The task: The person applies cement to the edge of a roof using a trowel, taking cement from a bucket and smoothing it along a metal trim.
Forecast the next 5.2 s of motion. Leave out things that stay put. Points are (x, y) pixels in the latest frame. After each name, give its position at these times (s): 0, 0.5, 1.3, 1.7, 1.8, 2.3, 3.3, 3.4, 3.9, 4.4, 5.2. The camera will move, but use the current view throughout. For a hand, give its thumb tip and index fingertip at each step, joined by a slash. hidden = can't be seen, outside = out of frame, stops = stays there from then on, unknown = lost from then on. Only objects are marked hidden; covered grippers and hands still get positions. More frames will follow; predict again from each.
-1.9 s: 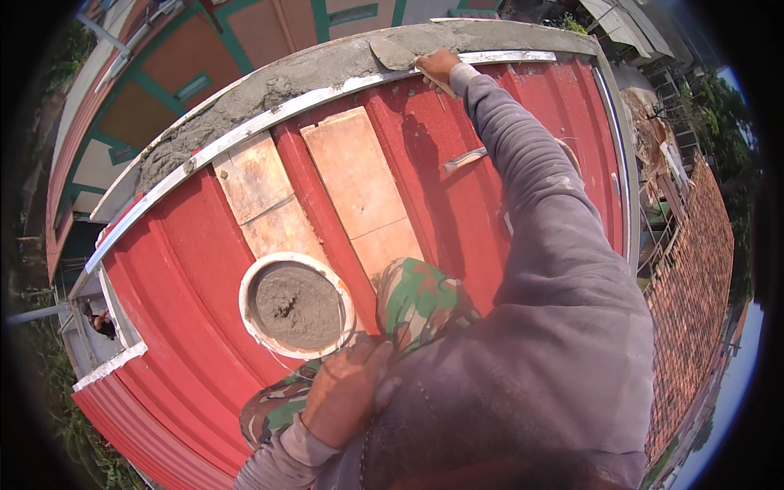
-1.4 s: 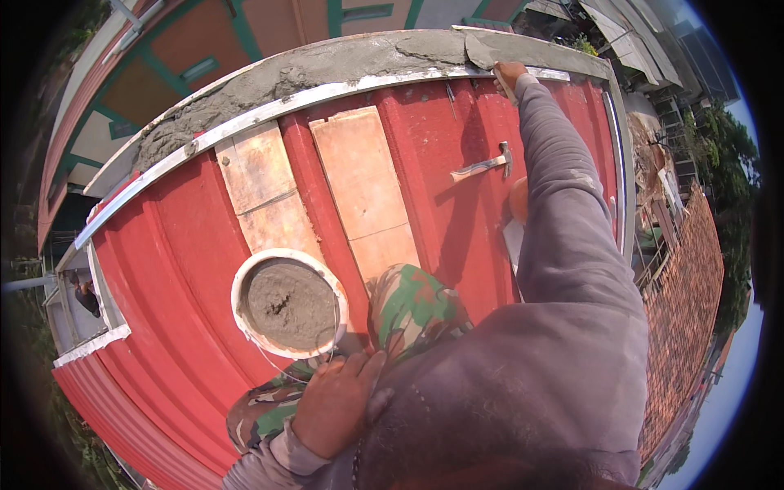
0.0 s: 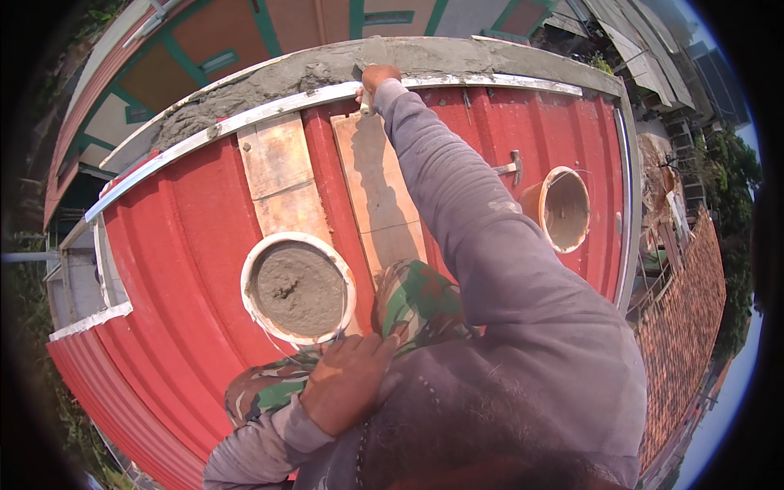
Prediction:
cement trowel with wooden handle: (371, 61) (433, 60) (317, 78) (378, 69) (354, 78) (351, 79) (488, 93) (515, 93) (376, 81) (352, 45) (449, 65)
left hand: (394, 377)/(393, 343) (392, 381)/(388, 344) (395, 378)/(390, 335) (399, 379)/(394, 338) (399, 378)/(395, 337) (394, 378)/(391, 338) (389, 383)/(389, 349) (391, 382)/(393, 347) (390, 375)/(390, 339) (402, 373)/(389, 337) (366, 370)/(363, 328)
right hand: (368, 69)/(364, 77) (439, 65)/(446, 80) (327, 82)/(343, 91) (382, 78)/(389, 94) (362, 85)/(366, 102) (361, 88)/(372, 90) (484, 107)/(484, 113) (480, 106)/(484, 111) (369, 97)/(373, 103) (359, 68)/(370, 63) (440, 80)/(446, 86)

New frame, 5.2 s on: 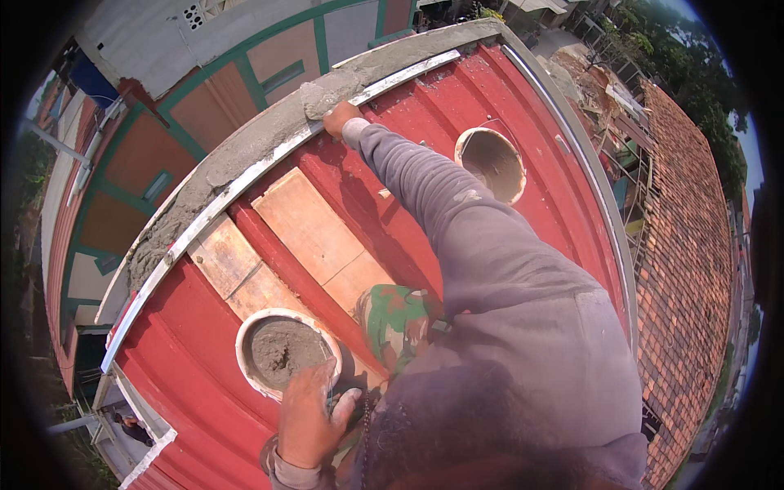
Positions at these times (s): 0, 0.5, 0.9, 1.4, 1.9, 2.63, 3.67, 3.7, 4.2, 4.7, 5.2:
cement trowel with wooden handle: (321, 105) (329, 267) (335, 250) (308, 291) (336, 322) (284, 334) (165, 228) (170, 225) (248, 247) (263, 305) (250, 306)
white bucket of cement: (288, 354) (288, 354) (288, 354) (291, 347) (301, 324) (305, 336) (314, 344) (314, 344) (303, 333) (257, 311) (250, 315)
left hand: (351, 397)/(331, 364) (357, 409)/(336, 397) (258, 362)/(252, 365) (254, 361)/(262, 359) (252, 333)/(276, 339) (253, 356)/(274, 347) (268, 360)/(274, 350) (268, 360)/(275, 350) (271, 360)/(276, 354) (239, 336)/(239, 326) (229, 351)/(233, 340)
right hand: (319, 123)/(329, 124) (349, 299)/(349, 290) (350, 286)/(350, 275) (356, 319)/(347, 303) (364, 324)/(365, 312) (311, 315)/(328, 320) (187, 223)/(181, 211) (190, 221)/(184, 209) (293, 251)/(286, 236) (286, 301)/(290, 292) (277, 278)/(290, 284)

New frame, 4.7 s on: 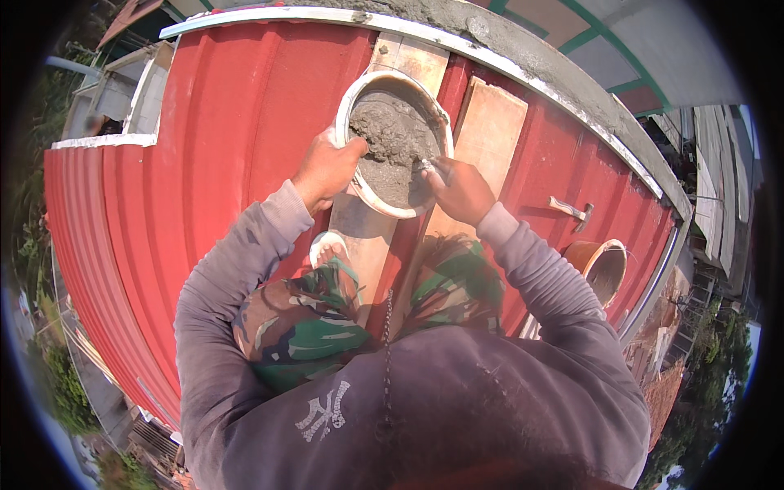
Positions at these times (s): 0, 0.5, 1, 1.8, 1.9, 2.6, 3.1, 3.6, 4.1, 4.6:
cement trowel with wooden handle: (404, 146) (407, 137) outside (410, 3) (421, 4) (447, 121) (408, 162) (444, 17) outside (434, 21)
white bucket of cement: (393, 143) (377, 135) (375, 136) (380, 137) (381, 137) (390, 138) (392, 137) (386, 135) stops
left hand: (363, 143)/(367, 134) (329, 139)/(339, 136) (330, 140)/(342, 135) (333, 140)/(347, 138) (335, 139)/(349, 138) (358, 140)/(366, 132) (353, 126)/(367, 126) (338, 126)/(358, 128) stops
right hand: (431, 171)/(435, 167) (467, 154)/(462, 168) (450, 5)/(458, 13) (425, 8)/(434, 23) (439, 12)/(451, 27) (484, 151)/(488, 143) (435, 179)/(434, 191) (483, 36)/(488, 44) (460, 20)/(467, 21) (441, 38)/(450, 46)

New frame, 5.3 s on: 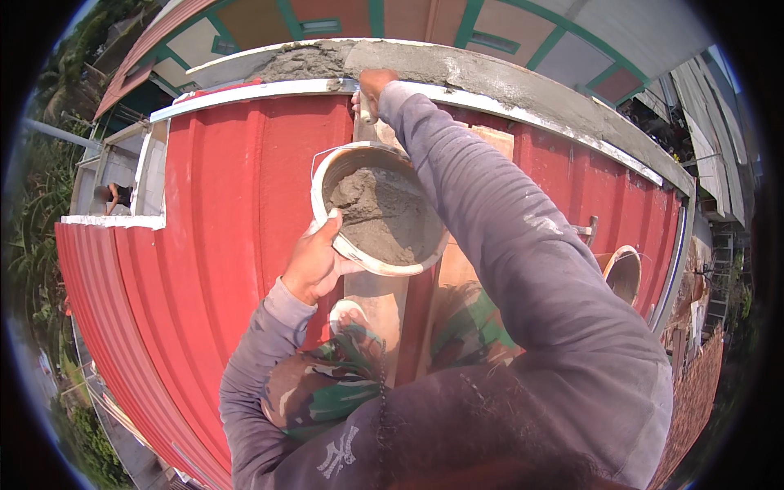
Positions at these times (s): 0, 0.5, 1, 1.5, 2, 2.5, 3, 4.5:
cement trowel with wooden handle: (363, 64) (407, 74) (408, 73) (338, 70) (330, 72) (429, 78) (434, 87) (480, 101)
right hand: (359, 79)/(353, 88) (410, 86)/(417, 101) (411, 77)/(410, 87) (344, 82)/(346, 94) (335, 80)/(345, 91) (436, 90)/(446, 110) (440, 95)/(436, 110) (488, 115)/(490, 129)

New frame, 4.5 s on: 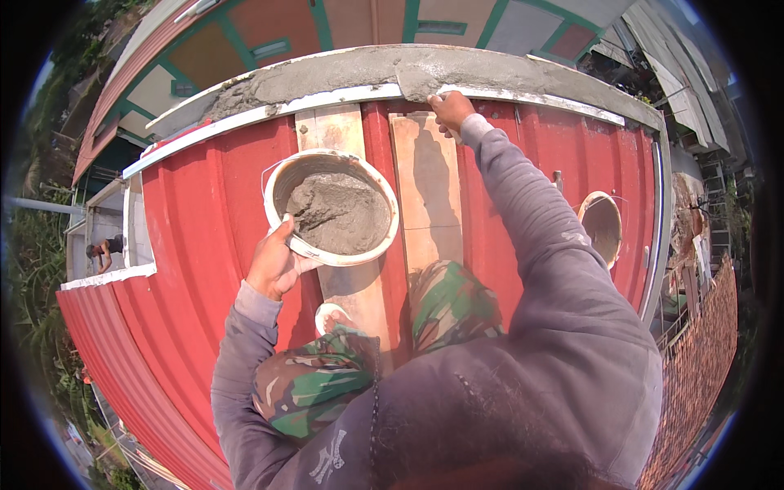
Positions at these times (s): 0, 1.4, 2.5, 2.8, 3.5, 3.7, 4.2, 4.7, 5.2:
cement trowel with wooden handle: (420, 86) (355, 213) (357, 245) (357, 255) (361, 266) (367, 246) (348, 252) (308, 232) (334, 200)
white bucket of cement: (331, 207) (329, 215) (324, 238) (327, 251) (326, 255) (332, 240) (317, 247) (278, 235) (299, 197)
left hand: (289, 215)/(310, 212) (289, 225)/(303, 220) (298, 270)/(308, 266) (298, 284)/(301, 283) (294, 284)/(302, 280) (297, 276)/(304, 268) (292, 289)/(294, 279) (270, 265)/(276, 265) (278, 223)/(279, 217)
right hand: (430, 98)/(436, 111) (400, 228)/(396, 214) (410, 195)/(420, 162) (409, 201)/(420, 167) (408, 209)/(420, 175) (410, 209)/(421, 175) (417, 205)/(427, 170) (420, 198)/(427, 165) (420, 161)/(424, 146)

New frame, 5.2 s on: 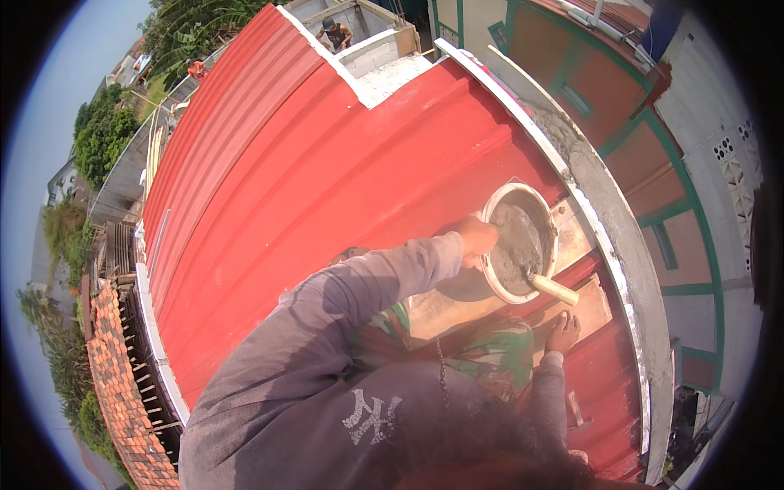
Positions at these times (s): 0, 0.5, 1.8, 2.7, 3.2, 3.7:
cement trowel with wooden handle: (527, 272) (522, 281) (514, 270) (571, 218) (519, 93) (572, 139)
left hand: (492, 234)/(494, 230) (501, 249)/(500, 236) (508, 254)/(513, 239) (504, 238)/(504, 232) stops
right hand: (565, 311)/(574, 307) (527, 300)/(533, 292) (514, 290)/(514, 288) (604, 245)/(596, 256) (542, 110)/(545, 110) (583, 177)/(584, 173)

